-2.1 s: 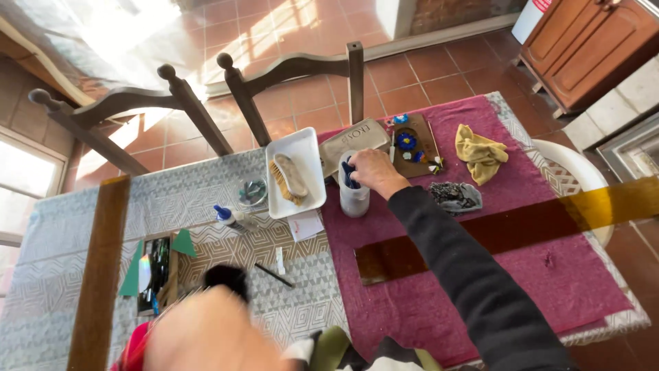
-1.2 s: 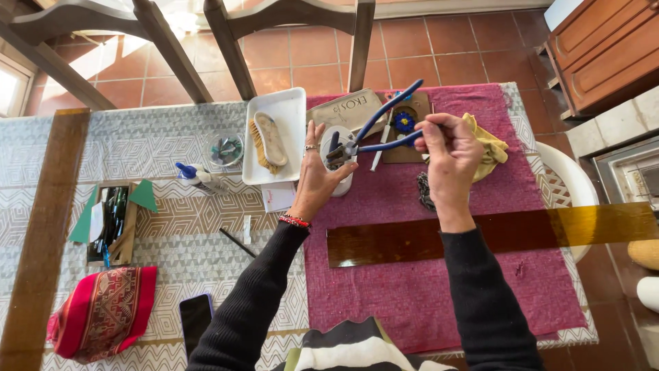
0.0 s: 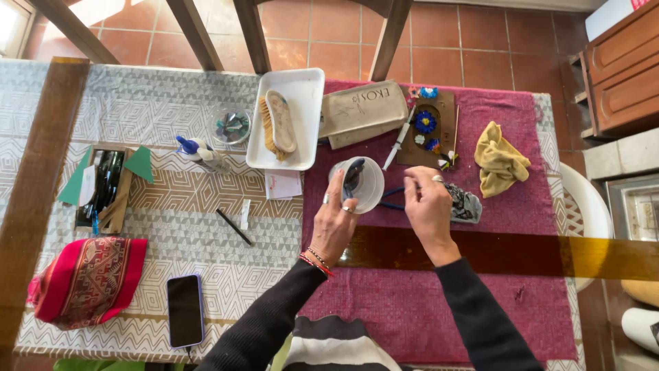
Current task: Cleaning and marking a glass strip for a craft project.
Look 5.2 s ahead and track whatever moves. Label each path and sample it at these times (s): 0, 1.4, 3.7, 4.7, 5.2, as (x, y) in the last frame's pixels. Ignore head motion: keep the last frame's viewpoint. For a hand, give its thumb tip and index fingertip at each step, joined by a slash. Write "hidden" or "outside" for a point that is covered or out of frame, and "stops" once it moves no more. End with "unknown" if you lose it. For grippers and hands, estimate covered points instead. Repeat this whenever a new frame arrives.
tall translucent plastic cup: (356, 187) (381, 162) (343, 143) stops
pen-shaped glass cutter: hidden hidden hidden (393, 251) (369, 285)
long curved green template: (74, 179) (74, 179) (76, 169) (79, 185) (345, 266)
left hand: (356, 206)/(351, 199) (351, 216)/(349, 208) (94, 191)/(72, 183) (97, 211)/(61, 188) (326, 251)/(342, 242)
right hand: (404, 181)/(409, 171) (392, 177)/(389, 176) unknown

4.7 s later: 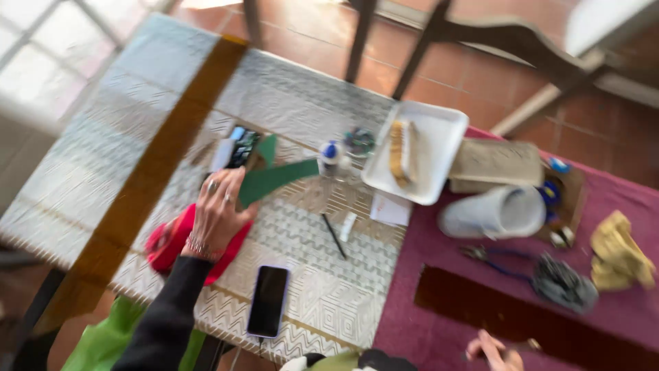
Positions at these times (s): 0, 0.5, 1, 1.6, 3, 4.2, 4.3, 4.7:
pen-shaped glass cutter: (515, 349) outside (476, 342) (486, 336) (449, 317) (478, 349) (489, 348) (478, 344)
long curved green template: (274, 180) (445, 340) (456, 300) (458, 290) (418, 278) (417, 285) stops
left hand: (257, 202)/(246, 173) (444, 321)/(469, 320) (456, 323)/(471, 308) (466, 336)/(477, 308) (432, 313)/(440, 285) stops
right hand: (483, 342)/(474, 360) (460, 369)/(455, 363) (458, 337)/(452, 332) (466, 334)/(462, 332) (437, 320)/(434, 325) (476, 335)/(460, 338) (490, 338)/(472, 333) (475, 329)/(469, 345)

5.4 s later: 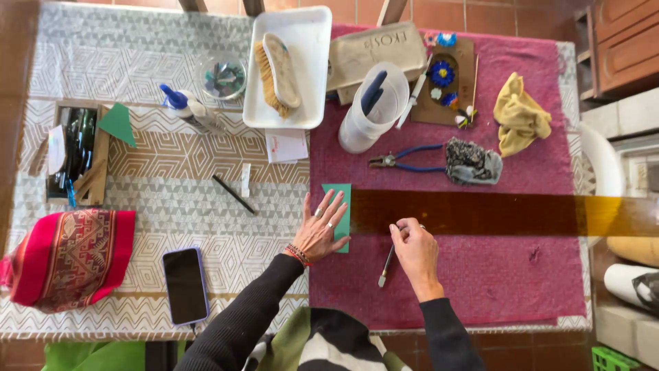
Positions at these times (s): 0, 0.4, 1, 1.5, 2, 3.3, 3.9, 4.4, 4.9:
white foam tray: (288, 68) (288, 68) (284, 80) (305, 86) (305, 77) (155, 63) (164, 60) stops
wooden scrub brush: (277, 73) (277, 73) (277, 73) (294, 89) (288, 77) (148, 64) (161, 59) stops
beige EKOS fabric bag: (376, 54) (376, 54) (376, 54) (376, 54) (376, 54) (376, 54) (376, 54) (375, 61) (395, 43)
left hand: (347, 236)/(346, 201) (326, 129)/(317, 95) (314, 139)/(318, 125) (277, 129)/(279, 136) (287, 126)/(273, 125) (154, 107)/(136, 106) (122, 49)/(119, 45) (315, 88)/(319, 81) (371, 14)/(363, 14)
right hand: (392, 226)/(400, 227) (383, 167)/(388, 165) (405, 132)/(407, 127) (323, 133)/(320, 124) (288, 126)/(278, 99) (330, 215)/(321, 203) (422, 58)/(421, 53) (416, 73)/(409, 70) (411, 135)/(413, 118)

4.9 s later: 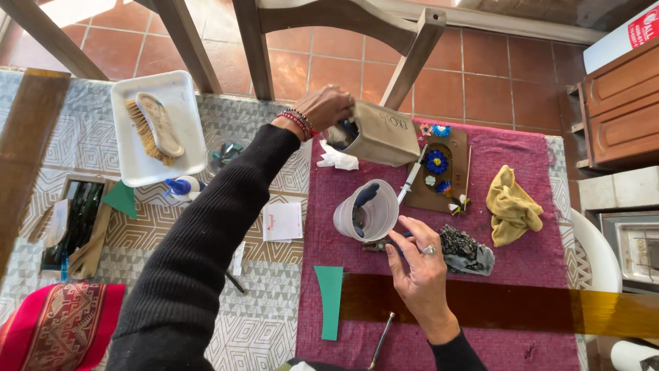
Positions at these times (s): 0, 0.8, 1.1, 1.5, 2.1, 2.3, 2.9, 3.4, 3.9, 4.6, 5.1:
beige EKOS fabric bag: (376, 134) (277, 190) (279, 192) (280, 190) (278, 184) (278, 185) (278, 184) (267, 177) (273, 182) (271, 181) (273, 169)
left hand: (352, 113)/(346, 111) (287, 154)/(273, 158) (281, 157)/(271, 155) (280, 153)/(268, 149) (276, 150)/(268, 146) (276, 150)/(267, 145) (279, 154)/(269, 148) (264, 160)/(253, 152) (261, 155)/(248, 148) (262, 152)/(249, 147) (237, 157)/(240, 139)
right hand: (387, 244)/(389, 231) (281, 253)/(277, 231) (286, 273)/(281, 245) (286, 267)/(279, 241) (284, 265)/(278, 239) (280, 264)/(277, 237) (274, 235)/(265, 216) (269, 201)/(256, 178) (283, 207)/(273, 181) (268, 199)/(265, 174) (262, 174)/(261, 163)

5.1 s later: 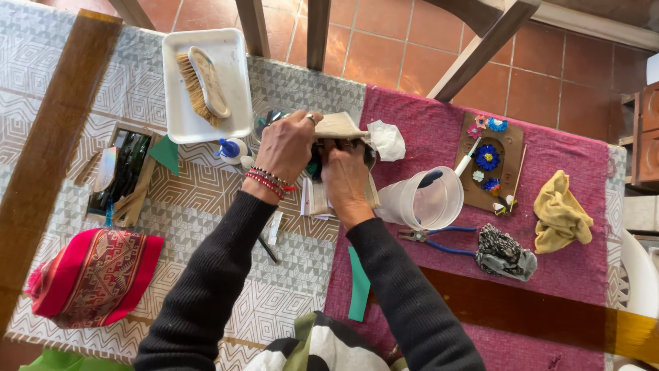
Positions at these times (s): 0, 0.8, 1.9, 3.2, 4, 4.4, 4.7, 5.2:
beige EKOS fabric bag: (337, 149) (337, 149) (353, 158) (343, 153) (346, 152) (345, 149) (337, 153) (352, 163)
left hand: (313, 132)/(320, 114) (322, 139)/(321, 132) (334, 132)/(329, 127) (323, 126)/(318, 120) (322, 125)/(316, 120) (323, 125)/(315, 119) (317, 131)/(298, 117) (329, 134)/(326, 128)
right hand: (328, 154)/(328, 142) (344, 176)/(343, 164) (366, 194)/(365, 182) (342, 165)/(344, 160) (342, 153)/(344, 151) (341, 149)/(342, 149) (343, 152)/(343, 152) (483, 187)/(478, 176)

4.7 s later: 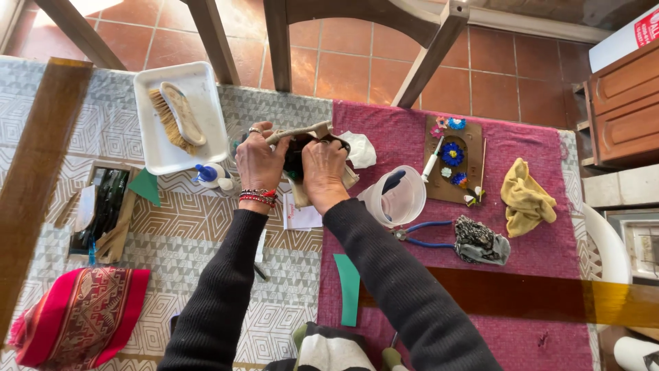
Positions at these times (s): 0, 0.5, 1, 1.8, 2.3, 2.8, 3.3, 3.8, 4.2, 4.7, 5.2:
pen-shaped glass cutter: (394, 339) (394, 339) (394, 339) (394, 339) (394, 339) (394, 339) (407, 341) (423, 357) stops
long curved green template: (349, 288) (349, 288) (349, 288) (349, 288) (349, 288) (349, 288) (349, 288) (349, 270) (349, 270) (333, 276) (322, 279)
beige EKOS fabric bag: (309, 153) (324, 161) (330, 118) (313, 135) (313, 153) stops
crumpled white tissue: (358, 149) (358, 149) (358, 149) (357, 145) (477, 234) (452, 322) (451, 304) (431, 261) (427, 254) (368, 260) (346, 250)
black marker pen: hidden (406, 151) (440, 131) (461, 230) (477, 302) hidden hidden hidden hidden (413, 317) (382, 308)
left hand: (287, 134)/(268, 123) (299, 136)/(296, 132) (298, 109)/(303, 99) (261, 167)/(283, 149) (334, 334)/(351, 323) (369, 325)/(378, 315) (384, 325)/(377, 321) (347, 311)/(351, 246) (342, 314)/(342, 246) (332, 286)/(342, 243) (344, 293)/(348, 241)
right hand: (315, 153)/(316, 153) (438, 163)/(433, 154) (469, 136)/(468, 133) (372, 147)/(371, 139) (478, 238)/(479, 241) (456, 332)/(474, 329) (453, 314)/(464, 314) (425, 272)/(432, 265) (432, 271)/(434, 260) (383, 280)/(381, 268) (359, 266)/(360, 257)

